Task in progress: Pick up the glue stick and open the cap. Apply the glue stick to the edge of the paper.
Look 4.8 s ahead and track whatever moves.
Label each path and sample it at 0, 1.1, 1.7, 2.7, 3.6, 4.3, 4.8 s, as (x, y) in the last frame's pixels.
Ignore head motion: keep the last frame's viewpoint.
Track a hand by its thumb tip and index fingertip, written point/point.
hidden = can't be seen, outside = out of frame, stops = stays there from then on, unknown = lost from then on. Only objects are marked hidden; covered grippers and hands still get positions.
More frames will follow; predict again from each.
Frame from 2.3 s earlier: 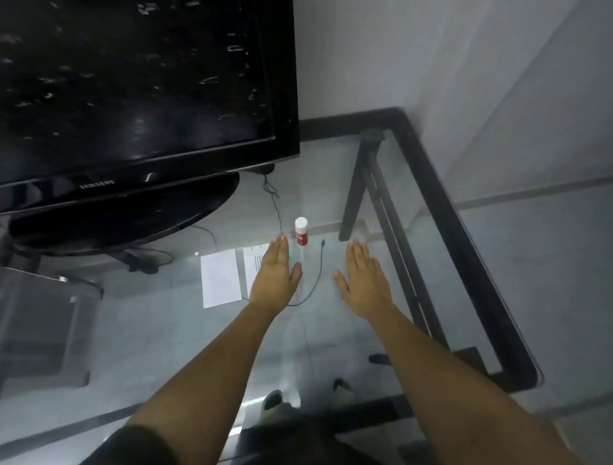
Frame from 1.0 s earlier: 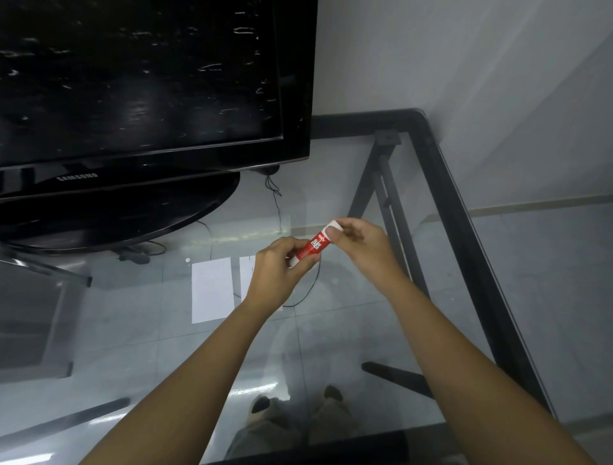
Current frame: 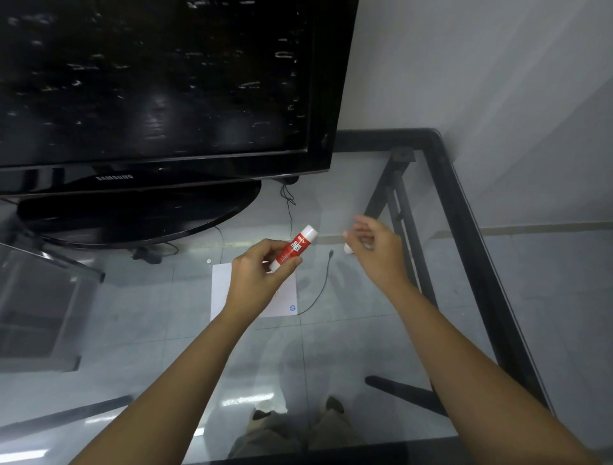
red and white glue stick: (294, 248) (301, 244) (303, 250) (299, 243) (261, 246) (242, 285) (244, 301)
white paper with printed text: (283, 297) (283, 297) (283, 297) (283, 297) (283, 297) (283, 308) (291, 311)
left hand: (300, 258)/(288, 247) (294, 266)/(280, 255) (279, 260)/(286, 259) (284, 272)/(274, 249) (252, 275)/(247, 257) (236, 304)/(232, 291) (228, 293)/(236, 295)
right hand: (339, 235)/(347, 220) (310, 230)/(307, 245) (311, 235)/(308, 252) (311, 234)/(308, 230) (290, 271)/(312, 229) (296, 323)/(297, 287) (303, 331)/(304, 293)

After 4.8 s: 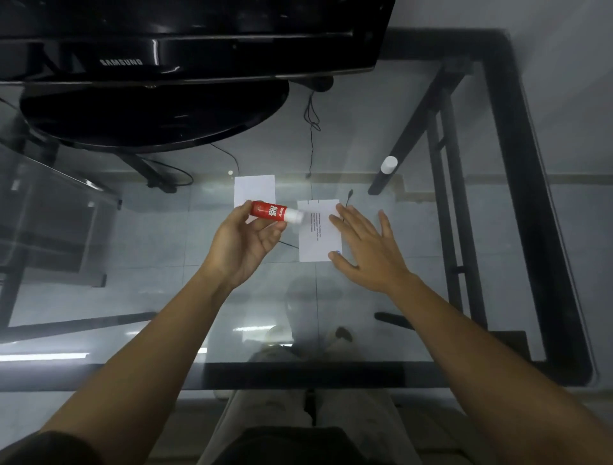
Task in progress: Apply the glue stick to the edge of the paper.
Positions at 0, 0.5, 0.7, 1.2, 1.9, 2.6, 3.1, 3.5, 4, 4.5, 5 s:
red and white glue stick: (272, 212) (288, 231) (292, 236) (297, 201) (304, 217) (304, 240) (305, 187) (312, 238) (312, 205) (318, 199) (320, 196)
left hand: (255, 202)/(263, 205) (300, 240)/(297, 226) (303, 249)/(301, 234) (306, 214)/(302, 205) (313, 236)/(310, 224) (312, 256)/(312, 240) (314, 203)/(308, 193) (318, 255)/(319, 240) (321, 228)/(317, 216) (325, 216)/(321, 205) (327, 213)/(321, 201)
right hand: (331, 251)/(334, 214) (330, 252)/(338, 212) (328, 252)/(337, 210) (328, 252)/(337, 210) (328, 251)/(338, 211) (332, 252)/(337, 208) (331, 253)/(336, 209) (332, 252)/(338, 207) (332, 253)/(336, 207) (331, 252)/(338, 206) (332, 251)/(353, 203)

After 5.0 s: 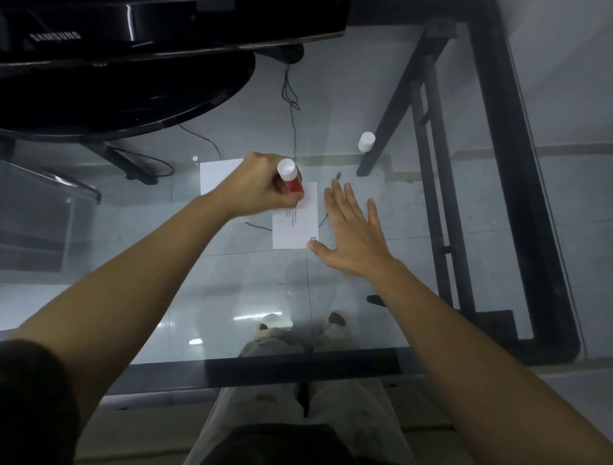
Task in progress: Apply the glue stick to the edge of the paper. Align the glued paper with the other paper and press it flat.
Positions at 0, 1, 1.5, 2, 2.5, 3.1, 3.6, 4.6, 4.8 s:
red and white glue stick: (291, 178) (300, 215) (299, 155) (264, 171) (336, 122) (346, 126) stops
white paper with printed text: (295, 217) (295, 217) (295, 217) (295, 217) (295, 217) (295, 217) (295, 217) (302, 204) (305, 197)
left hand: (300, 196)/(292, 184) (310, 231)/(306, 216) (312, 172)/(303, 159) (260, 170)/(265, 171) (342, 142)/(337, 117) (308, 170)/(311, 142) (281, 213)/(272, 179) (283, 201)/(267, 181) (274, 197)/(270, 183)
right hand: (309, 237)/(329, 184) (308, 237)/(329, 184) (309, 237)/(329, 184) (308, 239)/(322, 189) (347, 208)/(367, 173) (348, 208)/(368, 175) (305, 235)/(318, 176) (311, 222)/(332, 186) (324, 214)/(326, 205)

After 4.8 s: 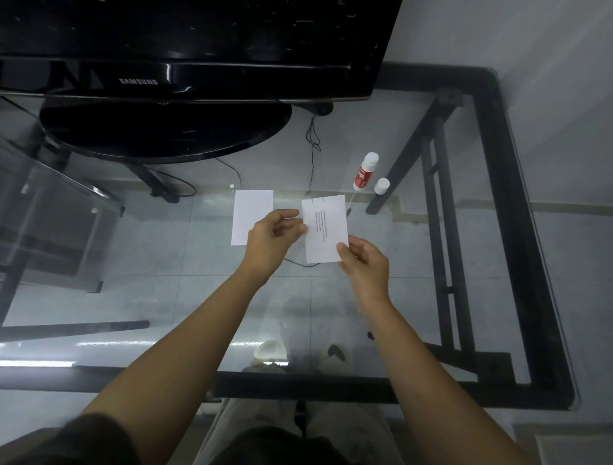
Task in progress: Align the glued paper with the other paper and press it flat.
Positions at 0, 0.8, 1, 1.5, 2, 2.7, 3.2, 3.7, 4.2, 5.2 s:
white paper with printed text: (326, 229) (371, 222) (369, 226) (328, 221) (316, 232) stops
blank white paper: (252, 216) (319, 230) (306, 232) (306, 232) (306, 232) hidden hidden hidden hidden hidden
left hand: (299, 226)/(296, 214) (308, 247)/(304, 229) (306, 232)/(300, 216) (307, 210)/(306, 216) (298, 211)/(298, 214) (297, 209)/(292, 210) (294, 207)/(292, 211) (295, 207)/(286, 208) (300, 202)/(293, 192) (301, 237)/(297, 207)
right hand: (340, 245)/(342, 238) (385, 242)/(394, 227) (377, 246)/(384, 232) (319, 255)/(327, 238) (333, 215)/(337, 211) (330, 215)/(334, 215) (330, 212)/(334, 214) (327, 211)/(339, 203) (320, 236)/(322, 204) (319, 237)/(323, 204)

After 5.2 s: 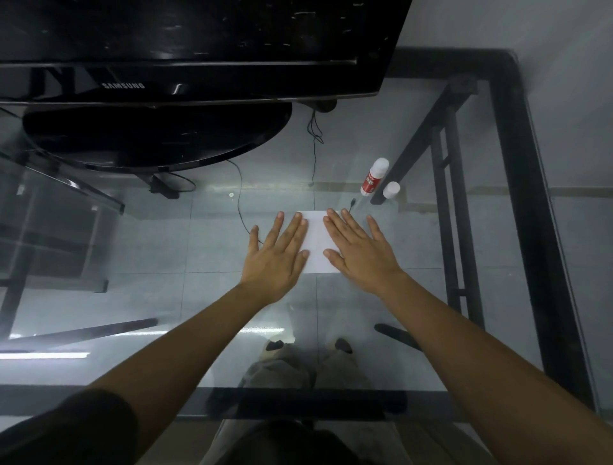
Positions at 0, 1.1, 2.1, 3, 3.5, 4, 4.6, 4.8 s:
left hand: (307, 249)/(302, 216) (306, 250)/(301, 218) (305, 249)/(301, 218) (303, 254)/(321, 228) (306, 257)/(324, 230) (304, 236)/(307, 209) (300, 246)/(295, 225) (315, 223)/(308, 200)
right hand: (326, 248)/(328, 211) (335, 272)/(332, 235) (332, 241)/(338, 207) (324, 262)/(336, 214) (324, 262)/(348, 211) (323, 262)/(340, 213) (335, 249)/(355, 212) (368, 251)/(387, 219)

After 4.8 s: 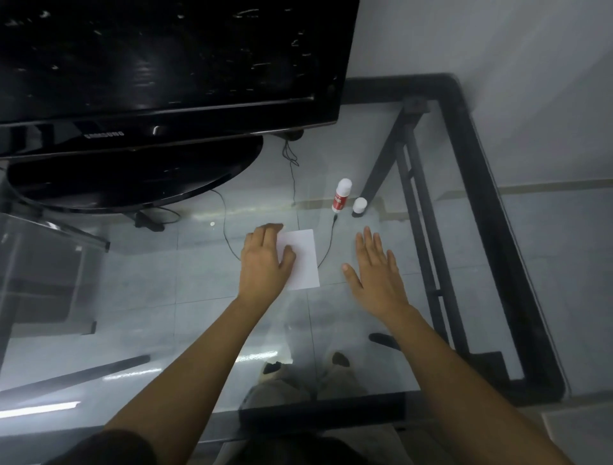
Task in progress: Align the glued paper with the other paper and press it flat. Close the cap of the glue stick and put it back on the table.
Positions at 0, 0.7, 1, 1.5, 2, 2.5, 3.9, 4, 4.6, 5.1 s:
red and white glue stick: (341, 196) (330, 187) (304, 174) (299, 168) (301, 146) (300, 135) (301, 152) (302, 152) (285, 175) (280, 164)
white glue stick cap: (359, 205) (359, 205) (359, 205) (359, 205) (359, 205) (359, 205) (359, 205) (359, 205) (359, 206) (345, 140)
left hand: (293, 243)/(284, 222) (336, 200)/(329, 190) (305, 190)/(291, 185) (306, 198)/(282, 175) (269, 167)/(281, 172) (269, 153)/(286, 173) (305, 193)/(279, 155) (299, 192)/(277, 160) (281, 200)/(263, 181) (278, 192)/(260, 172)
right hand: (345, 264)/(360, 233) (352, 262)/(362, 234) (340, 194)/(332, 194) (302, 138)/(298, 146) (317, 118)/(298, 130) (319, 103)/(296, 110) (314, 120)/(303, 133) (315, 125)/(302, 136) (356, 209)/(358, 187) (336, 144)/(346, 121)

